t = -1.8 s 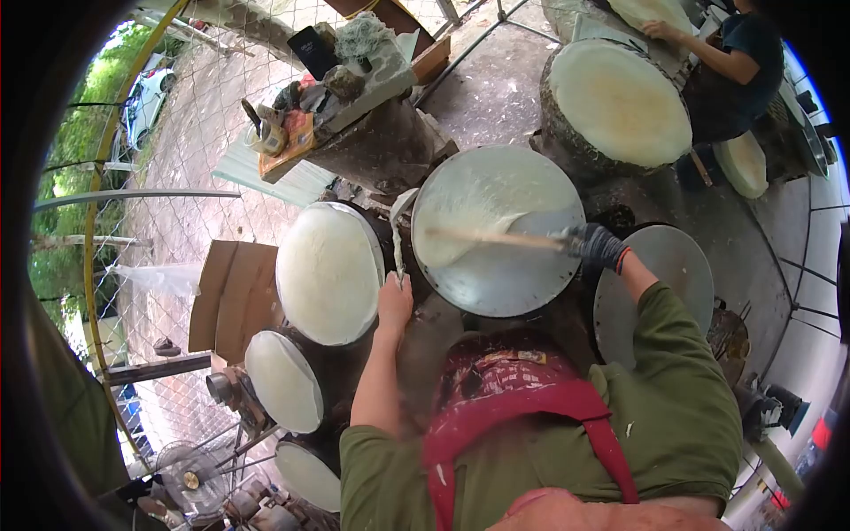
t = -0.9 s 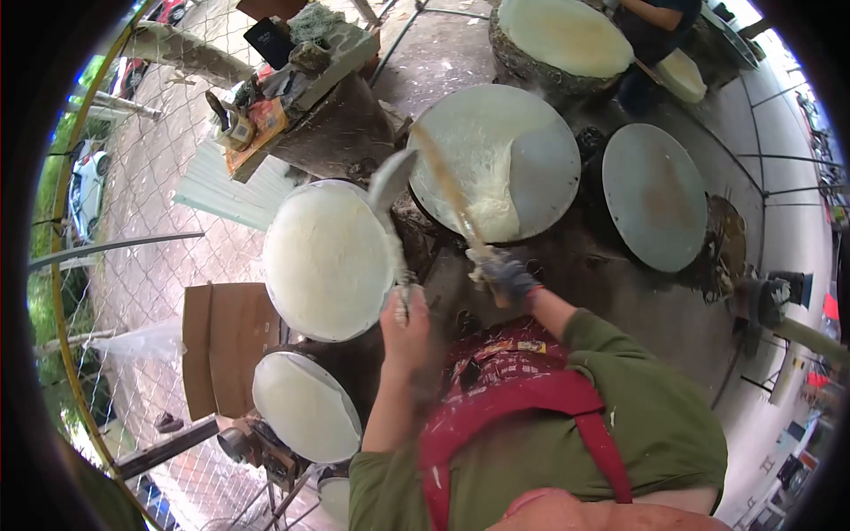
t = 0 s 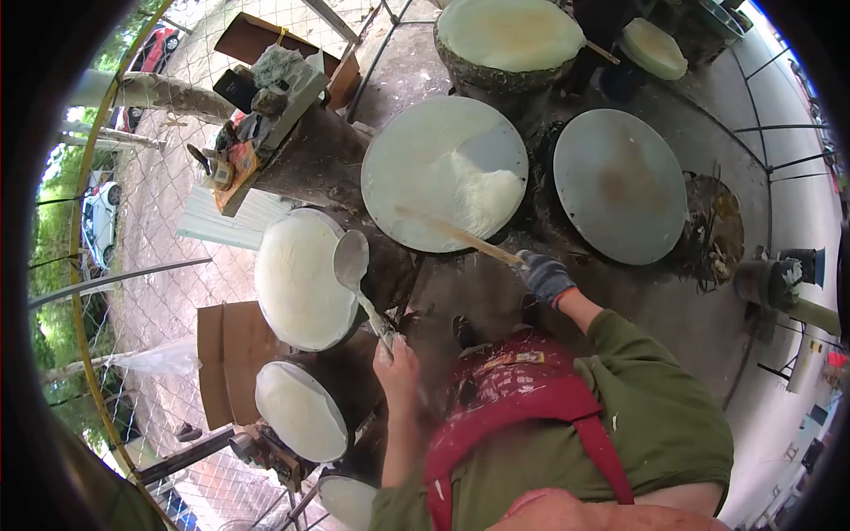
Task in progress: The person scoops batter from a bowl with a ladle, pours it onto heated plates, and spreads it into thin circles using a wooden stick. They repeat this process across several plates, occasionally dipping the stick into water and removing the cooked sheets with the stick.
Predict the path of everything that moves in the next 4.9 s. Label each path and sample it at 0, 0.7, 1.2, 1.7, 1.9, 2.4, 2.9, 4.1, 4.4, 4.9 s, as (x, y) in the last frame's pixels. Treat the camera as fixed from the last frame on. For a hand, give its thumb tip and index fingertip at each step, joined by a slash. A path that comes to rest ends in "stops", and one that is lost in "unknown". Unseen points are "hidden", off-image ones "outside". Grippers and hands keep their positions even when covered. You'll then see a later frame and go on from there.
metal ladle: (364, 299) (397, 276) (420, 223) (437, 177) (421, 202) (439, 147) (669, 175) (555, 185) (566, 216) (566, 250)
wooden spreading stick: (462, 236) (460, 121) (508, 167) (500, 205) (496, 217) (483, 236) (684, 189) (637, 170) (633, 172) (633, 191)
left hand: (399, 338)/(403, 342) (429, 317)/(437, 323) (438, 240)/(445, 251) (443, 182)/(446, 192) (427, 207)/(433, 214) (433, 163)/(445, 173) (671, 178)/(666, 190) (572, 234)/(569, 239) (592, 265)/(590, 269) (596, 291)/(595, 294)
right hand: (523, 252)/(527, 252) (512, 146)/(518, 136) (547, 213)/(541, 211) (513, 249)/(513, 242) (497, 250)/(497, 249) (496, 252)/(494, 248) (680, 250)/(688, 238) (670, 215)/(668, 203) (667, 209)/(660, 195) (677, 205)/(667, 191)

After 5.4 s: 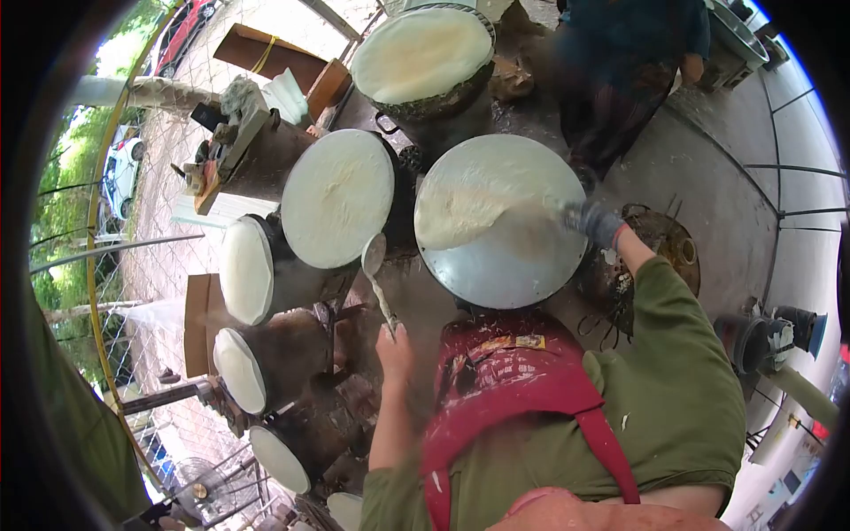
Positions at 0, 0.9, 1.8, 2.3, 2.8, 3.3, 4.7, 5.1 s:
metal ladle: (379, 289) (443, 317) (343, 354) (408, 360) (433, 344) (462, 338) (462, 312) (337, 391)
wooden spreading stick: (511, 215) (513, 280) (476, 276) (542, 254) (547, 210) (570, 266) (544, 273) (516, 305)
left hand: (399, 326)/(400, 329) (432, 365)/(426, 364) (369, 391)/(370, 390) (433, 400)/(439, 400) (457, 390)/(460, 391) (483, 380)/(487, 383) (452, 332)/(462, 340) (337, 405)/(347, 410)
right hand: (557, 221)/(547, 207) (580, 293)/(571, 277) (505, 330)/(510, 330) (574, 304)/(577, 302) (596, 248)/(599, 234) (580, 322)/(581, 305) (571, 319)/(567, 314) (531, 345)/(530, 330)

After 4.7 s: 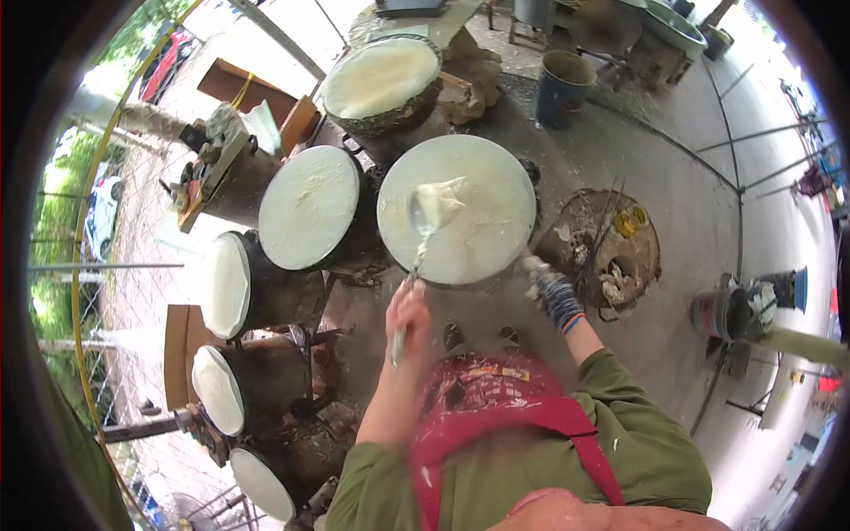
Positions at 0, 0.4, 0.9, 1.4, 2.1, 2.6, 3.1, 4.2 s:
metal ladle: (418, 259) (304, 352) (237, 461) (233, 474) (247, 513) outside outside outside
wooden spreading stick: (494, 234) (474, 271) (228, 362) (209, 363) (190, 445) (224, 462) (194, 453) outside
thin round cooked sheet: (226, 284) (226, 284) (226, 284) (223, 289) (204, 393) (218, 391) (203, 379) outside
thin round cooked sheet: (218, 389) (218, 389) (218, 389) (218, 389) (218, 389) (220, 392) (205, 378) outside
left hand: (411, 281)/(421, 284) (306, 370)/(314, 370) (245, 469)/(246, 464) (239, 484)/(236, 474) (253, 518)/(249, 511) outside outside outside
right hand: (527, 272)/(524, 271) (495, 307)/(492, 295) (254, 352)/(247, 338) (208, 325)/(206, 324) (182, 413)/(182, 414) (224, 443)/(214, 436) (178, 412)/(179, 418) outside

